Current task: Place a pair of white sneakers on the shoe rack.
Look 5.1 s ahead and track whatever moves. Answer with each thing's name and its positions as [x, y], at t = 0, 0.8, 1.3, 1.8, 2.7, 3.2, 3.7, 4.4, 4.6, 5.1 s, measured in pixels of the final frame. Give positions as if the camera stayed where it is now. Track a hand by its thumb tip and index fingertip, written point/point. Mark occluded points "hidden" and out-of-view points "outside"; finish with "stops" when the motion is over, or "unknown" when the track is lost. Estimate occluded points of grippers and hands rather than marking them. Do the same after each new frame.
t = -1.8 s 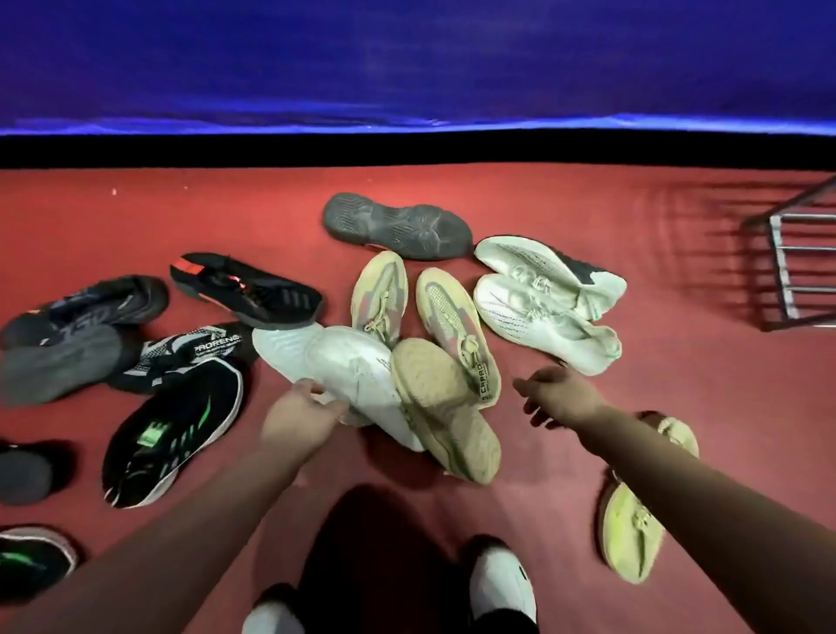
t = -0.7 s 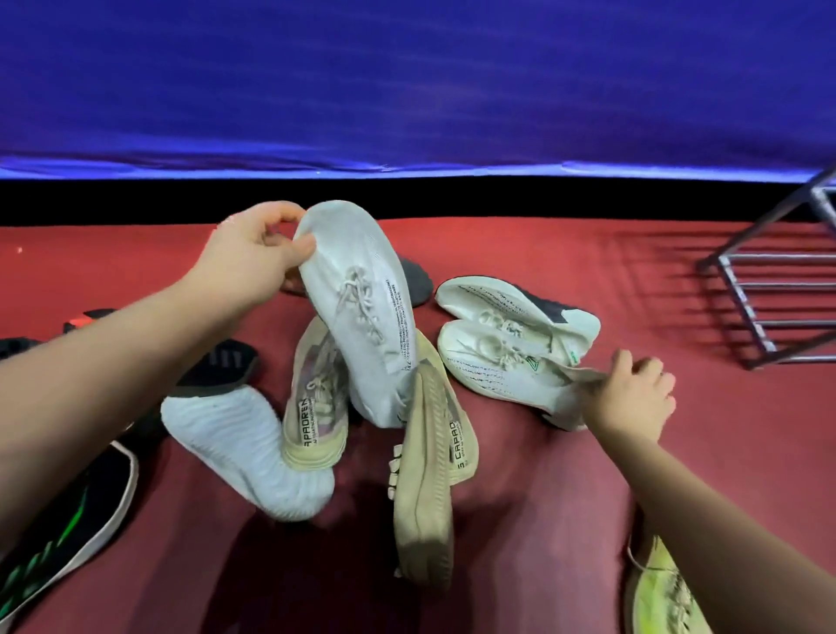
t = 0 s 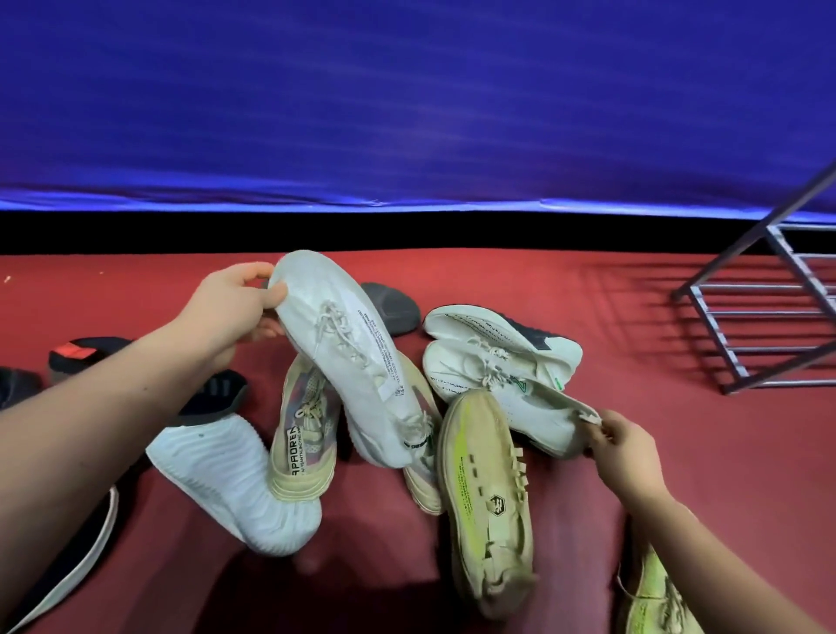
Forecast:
white sneaker with black lettering: [350, 356] [307, 421] [307, 421] [363, 424] [380, 354] [377, 351] [382, 342] [385, 378] [376, 425] [376, 425]
white sneaker with green accents: [512, 395] [371, 318] [257, 429] [278, 426] [289, 433] stops
left hand: [286, 286]/[288, 276] [227, 327]/[232, 337] [215, 398]/[203, 422] [282, 439]/[259, 438] [391, 391]/[360, 369] [339, 375]/[358, 368] [341, 373]/[354, 364] [335, 378]/[343, 372] [304, 356]/[316, 362] [325, 361]/[336, 369]
right hand: [583, 419]/[596, 445] [443, 359]/[457, 392] [304, 446]/[323, 477] [391, 429]/[417, 407] [417, 370]/[412, 395] [416, 372]/[412, 403] [420, 363]/[416, 384] [414, 388]/[422, 416] [424, 413]/[443, 446] [537, 370]/[554, 331]

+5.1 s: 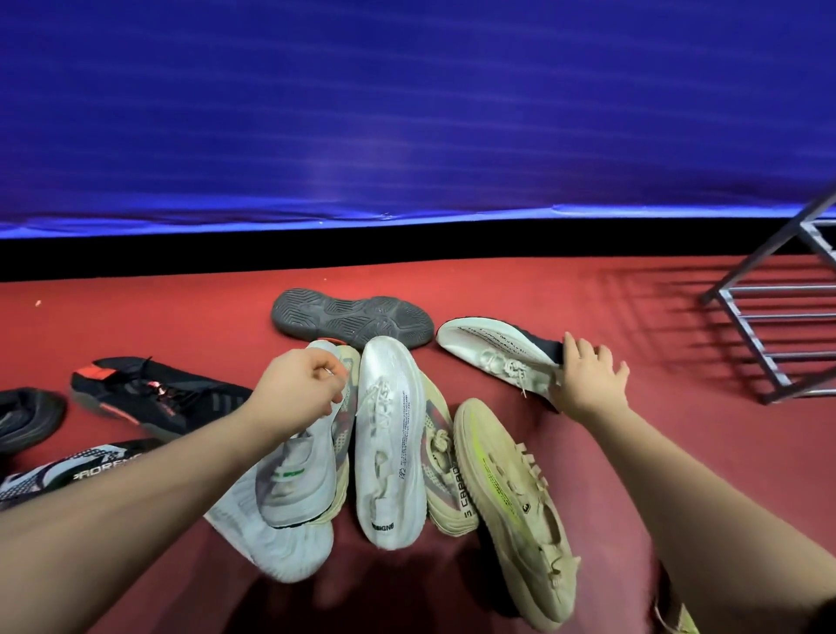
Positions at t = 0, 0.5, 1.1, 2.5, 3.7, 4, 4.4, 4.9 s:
white sneaker with green accents: [300, 451] [300, 451] [300, 451] [297, 413] hidden hidden hidden outside
white sneaker with green accents: [509, 357] [484, 360] [411, 369] [380, 423] hidden hidden hidden outside
left hand: [334, 377]/[345, 385] [343, 375]/[353, 382] [364, 381]/[383, 369] [274, 465]/[279, 449] unknown
right hand: [555, 381]/[571, 340] [513, 381]/[518, 404] [454, 410]/[442, 414] [406, 466]/[412, 463] unknown

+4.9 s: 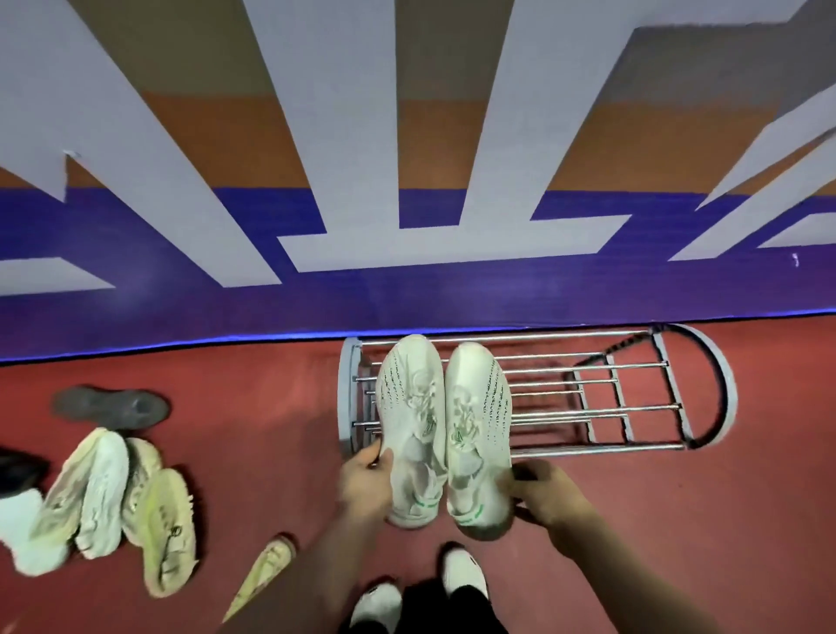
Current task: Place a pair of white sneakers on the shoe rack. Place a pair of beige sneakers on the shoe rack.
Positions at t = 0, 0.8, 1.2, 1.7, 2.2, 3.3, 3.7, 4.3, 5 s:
white sneaker with green accents: [411, 429] [396, 398] [390, 393] [387, 396] [381, 397] [387, 401] [387, 401] [387, 401] hidden
white sneaker with green accents: [478, 439] [451, 399] [443, 396] [440, 396] [434, 397] [435, 404] [435, 404] [435, 404] hidden
left hand: [391, 456]/[384, 448] [370, 447]/[368, 431] [385, 447]/[379, 445] [389, 465]/[392, 462] [379, 464]/[384, 464] outside outside outside [37, 549]/[34, 558]
right hand: [501, 489]/[500, 487] [477, 440]/[477, 451] [463, 433]/[462, 435] [468, 433]/[461, 442] [457, 435]/[448, 439] outside outside outside [150, 527]/[146, 537]

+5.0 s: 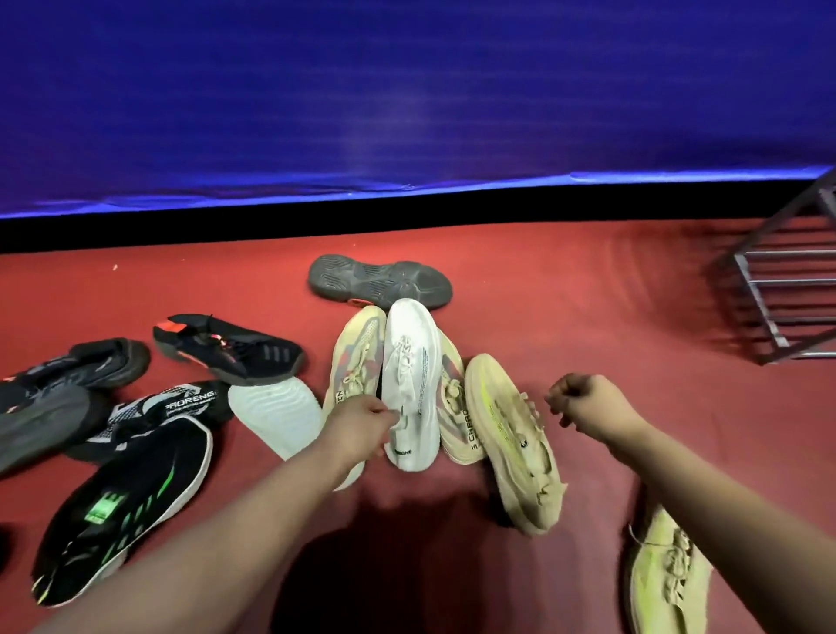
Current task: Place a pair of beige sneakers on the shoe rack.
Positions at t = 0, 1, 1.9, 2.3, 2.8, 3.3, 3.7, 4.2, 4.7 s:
beige sneaker with round black logo: [515, 442] [515, 442] [576, 476] stops
beige sneaker with loose laces: [671, 575] [671, 575] [668, 566] [623, 405] [604, 441] [583, 430] [543, 421] [537, 432] [535, 444]
left hand: [394, 413]/[393, 426] [484, 449]/[487, 438] [518, 439]/[522, 441] [496, 424]/[503, 431] [501, 430]/[509, 438] [556, 447]/[548, 439] [523, 423]/[518, 415] [513, 423]/[515, 421] [514, 426]/[517, 427]
right hand: [547, 397]/[551, 409] [537, 455]/[534, 455] [657, 479]/[672, 498] [627, 429]/[632, 432] [642, 464]/[652, 472] [614, 468]/[631, 491] [575, 451]/[591, 474] [561, 451]/[575, 465] [543, 444]/[548, 453]

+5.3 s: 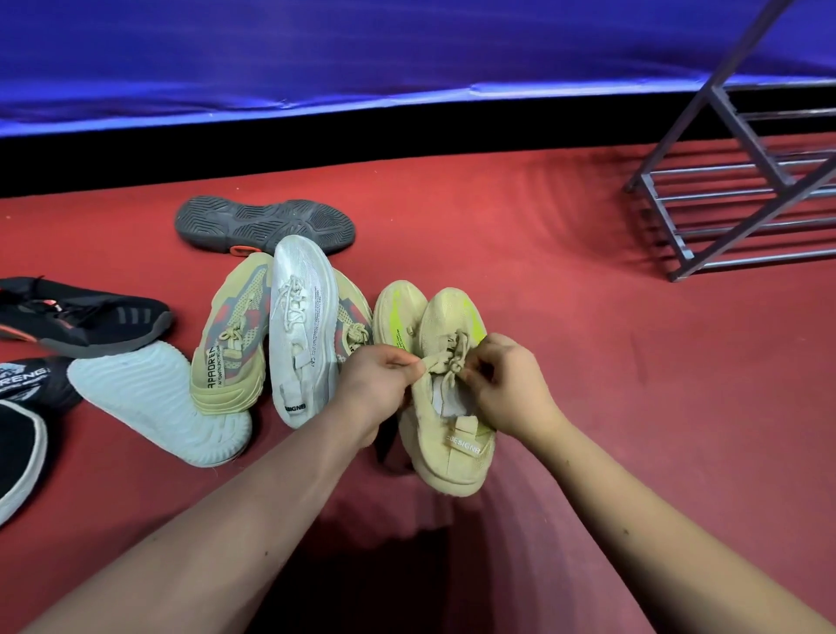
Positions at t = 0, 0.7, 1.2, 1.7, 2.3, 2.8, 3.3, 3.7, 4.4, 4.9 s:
beige sneaker with round black logo: [398, 320] [398, 320] [398, 320] [398, 320] [398, 320] [398, 320] [398, 320] [428, 372] [436, 387] [512, 332]
beige sneaker with loose laces: [451, 392] [463, 385] [455, 375] [446, 371] [459, 348] [461, 340] [534, 355] [516, 386] [502, 388] [601, 393]
left hand: [424, 360]/[425, 361] [418, 335]/[422, 342] [413, 331]/[418, 335] [416, 328]/[418, 334] [425, 326]/[429, 327] [416, 336]/[421, 335] [383, 347]/[380, 366] [413, 403]/[407, 419] [417, 412]/[407, 425] [434, 425]/[440, 413]
right hand: [464, 370]/[469, 380] [455, 340]/[460, 338] [454, 332]/[463, 337] [445, 339]/[446, 321] [465, 363]/[469, 358] [462, 353]/[487, 328] [545, 359]/[545, 347] [525, 382]/[535, 369] [506, 402]/[515, 409] [626, 439]/[637, 433]

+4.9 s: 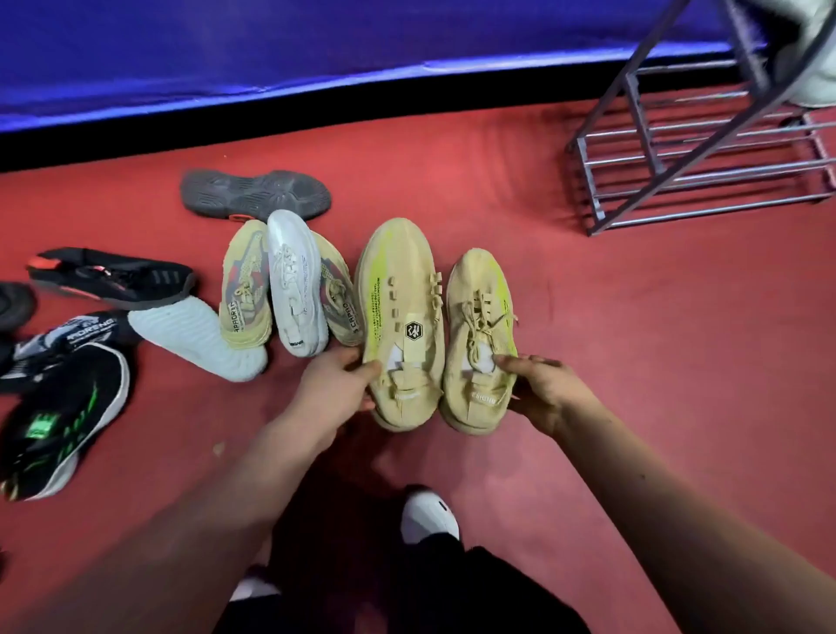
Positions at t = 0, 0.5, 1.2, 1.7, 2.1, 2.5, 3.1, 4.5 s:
beige sneaker with round black logo: [400, 324] hidden hidden hidden hidden outside outside outside
beige sneaker with loose laces: [478, 340] outside hidden hidden outside outside outside outside
left hand: [376, 361]/[381, 354] [786, 390]/[816, 405] unknown
right hand: [491, 365]/[498, 362] outside unknown

